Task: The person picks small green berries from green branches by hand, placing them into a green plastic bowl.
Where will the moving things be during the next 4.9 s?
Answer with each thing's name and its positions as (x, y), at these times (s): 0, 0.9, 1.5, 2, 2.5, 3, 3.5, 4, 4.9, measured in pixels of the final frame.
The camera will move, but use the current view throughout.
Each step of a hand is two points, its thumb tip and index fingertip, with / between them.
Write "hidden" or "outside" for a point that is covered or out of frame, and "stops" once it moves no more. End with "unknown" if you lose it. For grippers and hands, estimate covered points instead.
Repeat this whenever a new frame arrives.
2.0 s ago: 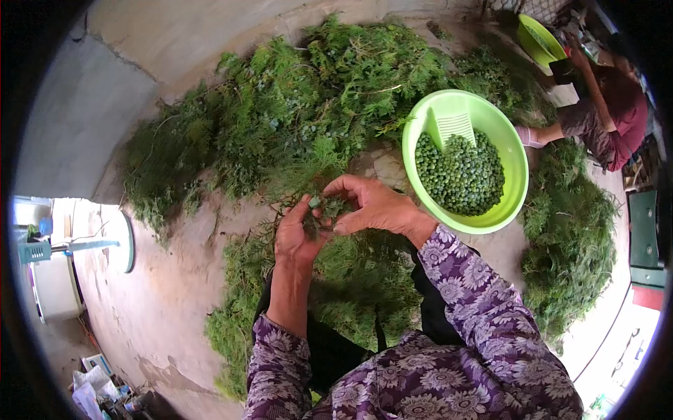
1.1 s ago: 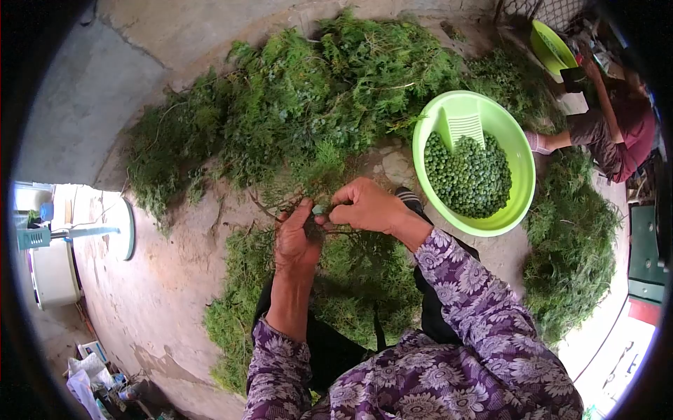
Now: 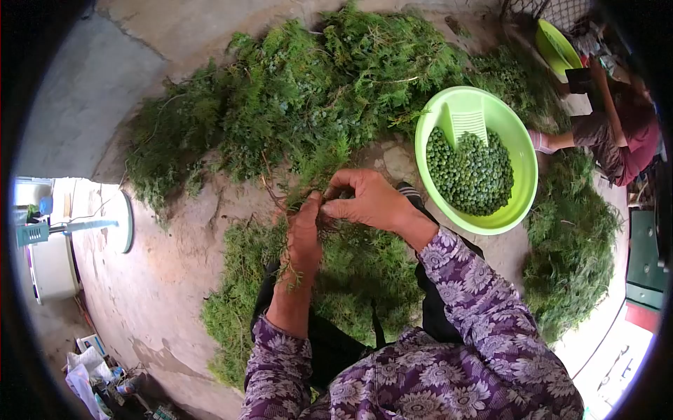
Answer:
green cypress branch with berries: (310, 194) (249, 193) (261, 190) (296, 185) (281, 194) (283, 194) (287, 188) (305, 180) (296, 183)
left hand: (307, 193)/(322, 196) (241, 194)/(244, 192) (237, 189)/(250, 180) (297, 190)/(309, 192) (259, 192)/(263, 188) (261, 189)/(266, 184) (265, 186)/(272, 181) (284, 187)/(298, 182) (292, 195)/(292, 194)
right hand: (330, 209)/(335, 196) (469, 156)/(478, 143) (349, 236)/(343, 214) (339, 197)/(328, 183) (354, 162)/(350, 150) (326, 206)/(322, 192) (324, 213)/(316, 193) (336, 206)/(332, 192) (326, 218)/(325, 200)

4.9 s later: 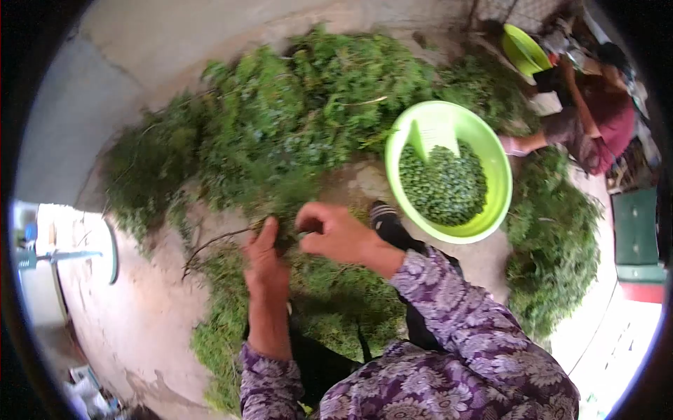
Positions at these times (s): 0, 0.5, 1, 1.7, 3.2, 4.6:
green cypress branch with berries: (273, 210) (238, 210) (243, 219) (284, 215) (319, 207) (305, 360)
left hand: (270, 222)/(271, 221) (237, 217)/(243, 213) (234, 214)/(242, 214) (306, 229)/(295, 213) (325, 248)/(321, 226) (344, 347)/(344, 335)
right hand: (304, 242)/(301, 225) (315, 243)/(305, 237) (302, 227)/(295, 240) (317, 202)/(305, 211) (368, 222)/(361, 209) (364, 349)/(335, 334)

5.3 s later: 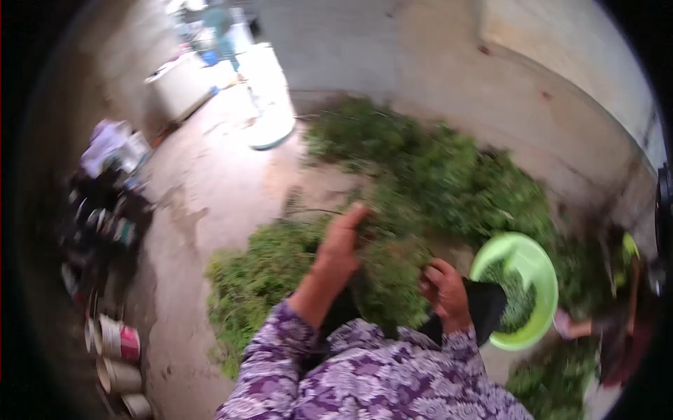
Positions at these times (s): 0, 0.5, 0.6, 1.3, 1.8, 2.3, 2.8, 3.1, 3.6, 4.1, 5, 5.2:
green cypress branch with berries: (379, 231) (430, 240) (440, 241) (457, 249) (459, 250) (461, 249) (448, 237) (455, 239) (426, 219) (446, 234) (425, 235) (459, 252)
left hand: (362, 208)/(371, 215) (427, 221)/(430, 230) (436, 227)/(439, 235) (465, 261)/(459, 261) (467, 268)/(462, 268) (462, 253)/(454, 259) (451, 246)/(435, 254) (459, 250)/(446, 261) (437, 229)/(429, 238) (452, 239)/(442, 250) (425, 227)/(422, 229) (442, 241)/(442, 244)
right hand: (430, 270)/(424, 267) (464, 281)/(461, 272) (465, 280)/(466, 269) (472, 280)/(474, 272) (470, 278)/(465, 277) (472, 286)/(465, 291) (477, 283)/(475, 279) (456, 278)/(464, 272) (472, 279)/(470, 279) (453, 277)/(457, 271) (507, 293)/(510, 286) (463, 292)/(471, 282)

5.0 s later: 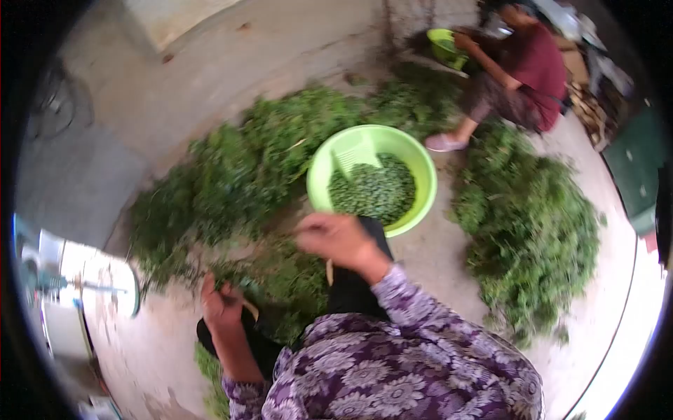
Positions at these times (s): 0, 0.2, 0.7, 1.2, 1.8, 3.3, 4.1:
green cypress branch with berries: (216, 275) (234, 264) (241, 254) (247, 254) (246, 251) (241, 249) (229, 258)
left hand: (206, 272)/(210, 273) (222, 269)/(226, 269) (223, 266)/(231, 259) (253, 268)/(245, 256) (254, 269)/(255, 266) (248, 268)/(249, 265) (243, 266)/(240, 265)
right hand: (303, 241)/(304, 230) (267, 291)/(269, 270) (277, 277)/(278, 258) (281, 278)/(281, 259) (277, 282)/(275, 263) (294, 270)/(292, 252) (268, 264)/(266, 260)

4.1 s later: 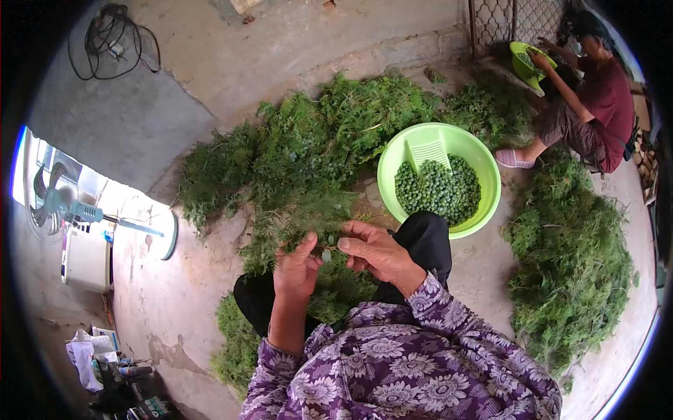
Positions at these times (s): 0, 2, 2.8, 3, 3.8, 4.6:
green cypress branch with berries: (300, 226) hidden (326, 207) (330, 204) (315, 200) (331, 212)
left hand: (312, 236)/(307, 234) (381, 196)/(372, 186) (303, 207)/(315, 208) (307, 209)/(321, 206) (314, 218)/(316, 211) (331, 237)/(324, 220)
right hand: (343, 239)/(338, 236) (454, 218)/(452, 213) (442, 188)/(441, 187) (366, 247)/(370, 237) (374, 243)/(365, 237) (360, 256)/(358, 250)

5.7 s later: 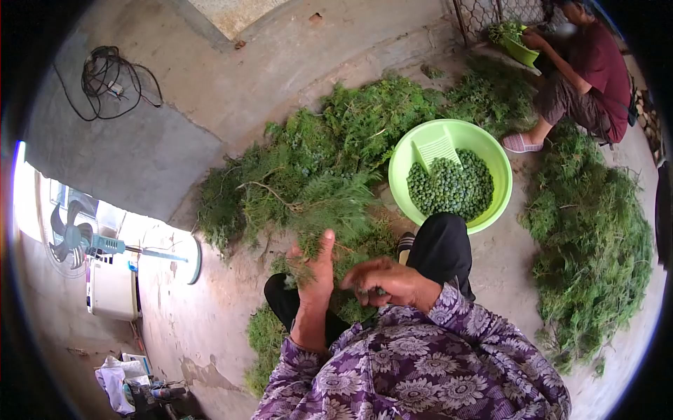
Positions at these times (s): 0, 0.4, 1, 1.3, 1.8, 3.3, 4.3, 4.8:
green cypress branch with berries: (316, 220) (310, 220) (333, 215) (336, 222) (335, 219) (340, 214) (360, 223) (355, 249)
left hand: (330, 232)/(321, 235) (326, 254)/(314, 245) (330, 241)/(322, 230) (326, 249)/(332, 242) (320, 238)/(320, 241) (360, 240)/(359, 234) (369, 261)/(366, 251) (336, 260)/(322, 248)
right hand: (360, 279)/(355, 284) (337, 272)/(348, 262) (351, 259)/(352, 269) (353, 258)/(363, 276) (351, 261)/(357, 275) (392, 215)/(368, 233) (376, 246)/(372, 243) (451, 167)/(454, 156)

